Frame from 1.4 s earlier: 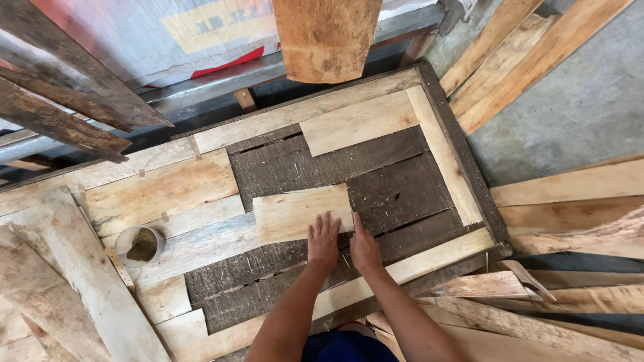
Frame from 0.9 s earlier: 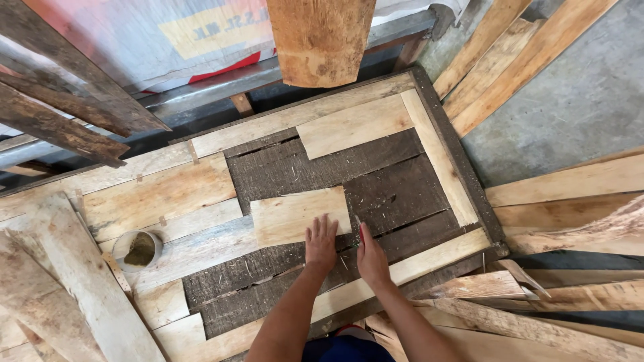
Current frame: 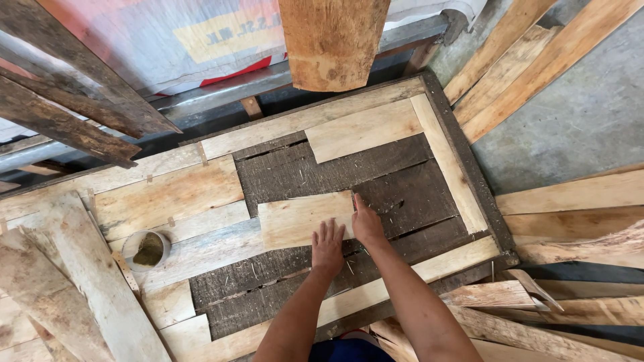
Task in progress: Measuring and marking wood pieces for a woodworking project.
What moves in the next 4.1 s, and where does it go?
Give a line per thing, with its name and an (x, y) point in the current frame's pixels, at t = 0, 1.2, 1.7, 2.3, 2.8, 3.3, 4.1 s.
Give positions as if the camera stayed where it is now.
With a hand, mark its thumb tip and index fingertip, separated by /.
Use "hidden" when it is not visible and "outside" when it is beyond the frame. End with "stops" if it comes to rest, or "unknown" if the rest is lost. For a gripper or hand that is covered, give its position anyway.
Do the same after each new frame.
short pale wood veneer piece: (306, 220) (309, 220) (307, 222) (284, 191) (266, 170) stops
red utility knife: (354, 202) (373, 222) (383, 230) stops
left hand: (339, 249)/(342, 224) (303, 240)/(296, 226) (282, 243)/(265, 226) (264, 219)/(270, 222) (254, 197)/(257, 201) (257, 195)/(261, 196) (257, 195)/(263, 196)
right hand: (355, 212)/(359, 193) (369, 229)/(376, 220) (349, 233)/(359, 224) (333, 197)/(338, 188) (317, 174)/(319, 169) stops

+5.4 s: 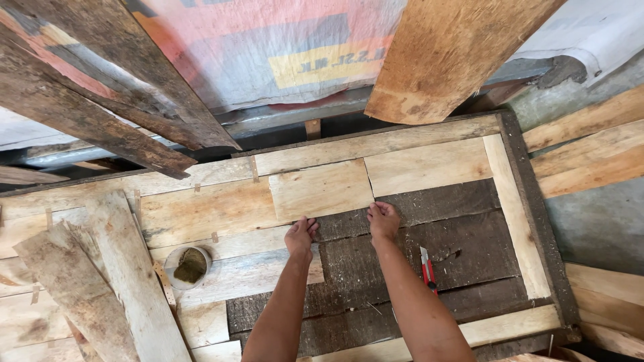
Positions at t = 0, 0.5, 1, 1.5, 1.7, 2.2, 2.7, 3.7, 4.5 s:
red utility knife: (429, 271) (429, 271) (429, 271) (429, 271) (429, 271) (428, 267) (418, 259) (403, 165) (403, 165)
left hand: (303, 216)/(308, 218) (304, 216)/(309, 218) (304, 217)/(307, 219) (313, 224)/(313, 221) (324, 238)/(325, 234) (353, 257)/(349, 246) (361, 240)/(358, 230) (362, 208)/(359, 192) (362, 209)/(361, 190)
right hand: (372, 204)/(374, 203) (372, 203)/(375, 203) (371, 203)/(374, 202) (371, 212)/(375, 208) (385, 233)/(391, 227) (425, 278)/(437, 270) (418, 267)/(429, 260) (391, 168)/(414, 149) (386, 172)/(415, 144)

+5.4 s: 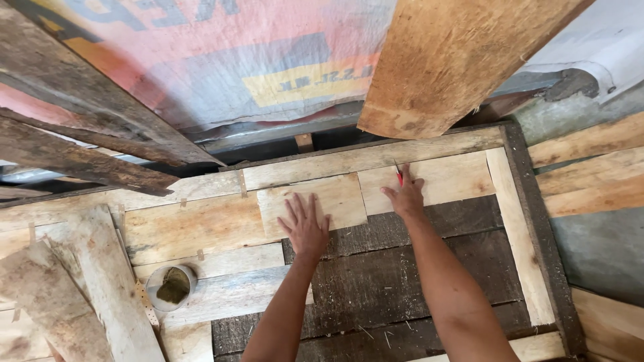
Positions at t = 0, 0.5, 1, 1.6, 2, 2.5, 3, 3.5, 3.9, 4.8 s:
red utility knife: (401, 178) (400, 180) (400, 183) (350, 212) (349, 226) (349, 227) (350, 228) (358, 229) stops
left hand: (329, 214)/(311, 193) (327, 217)/(308, 195) (325, 220)/(308, 195) (319, 226)/(309, 198) (314, 228)/(307, 202) (295, 233)/(283, 215) (295, 234)/(283, 216) (278, 239)/(275, 217) (269, 239)/(268, 219) (276, 237)/(273, 222)
right hand: (381, 190)/(410, 162) (381, 191)/(410, 163) (382, 192)/(410, 166) (348, 215)/(353, 201) (347, 232)/(353, 214) (345, 232)/(352, 215) (347, 232)/(354, 215) (354, 233)/(363, 218) stops

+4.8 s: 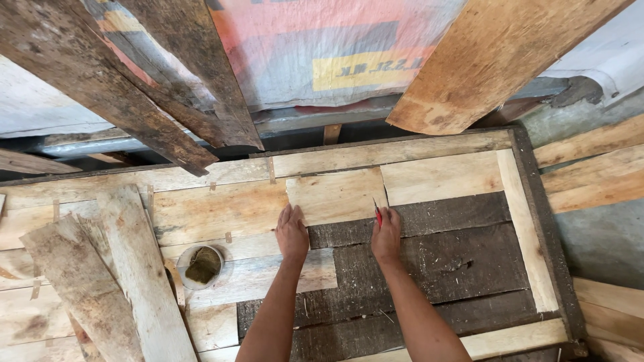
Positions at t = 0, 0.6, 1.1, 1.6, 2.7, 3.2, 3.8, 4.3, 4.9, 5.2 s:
red utility knife: (378, 215) (379, 216) (376, 216) (378, 216) (320, 202) (307, 199) (306, 199) (305, 198) stops
left hand: (299, 221)/(296, 207) (304, 221)/(297, 208) (298, 219)/(292, 191) stops
right hand: (376, 220)/(383, 206) (376, 221)/(384, 207) (375, 223)/(384, 207) (375, 222)/(385, 207) (317, 210)/(324, 190) (303, 210)/(315, 187) stops

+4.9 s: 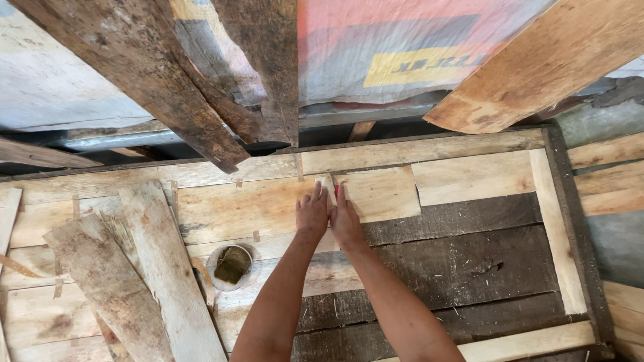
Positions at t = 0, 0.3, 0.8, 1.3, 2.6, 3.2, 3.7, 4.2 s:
red utility knife: (336, 192) (335, 191) (335, 191) (335, 191) hidden hidden hidden (336, 211)
right hand: (332, 208)/(345, 183) (332, 208)/(343, 182) (333, 206)/(342, 182) (335, 208)/(342, 182) (328, 213)/(343, 189) (331, 216)/(342, 194) (334, 223)/(343, 197) (335, 231)/(345, 205)

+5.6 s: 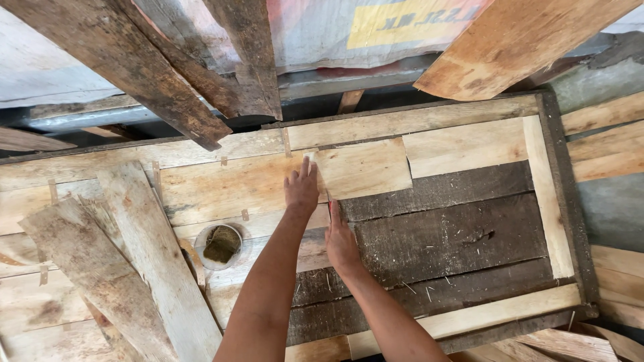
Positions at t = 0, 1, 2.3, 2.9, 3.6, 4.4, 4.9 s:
short pale wood veneer piece: (359, 169) (359, 163) (376, 286) (383, 245) (379, 235) (377, 235) (372, 235)
red utility knife: (330, 206) (410, 179) (414, 244) (445, 254) (440, 248) stops
left hand: (311, 188)/(312, 163) (315, 184)/(305, 164) (376, 226)/(369, 210) (371, 225)/(370, 223) (400, 245)/(399, 220) (399, 256)/(400, 224) (395, 256)/(399, 226)
right hand: (330, 226)/(339, 198) (400, 184)/(406, 181) (398, 250)/(400, 243) (432, 248)/(436, 249) (431, 256)/(435, 254) (441, 253)/(453, 235) (437, 257)/(454, 237)

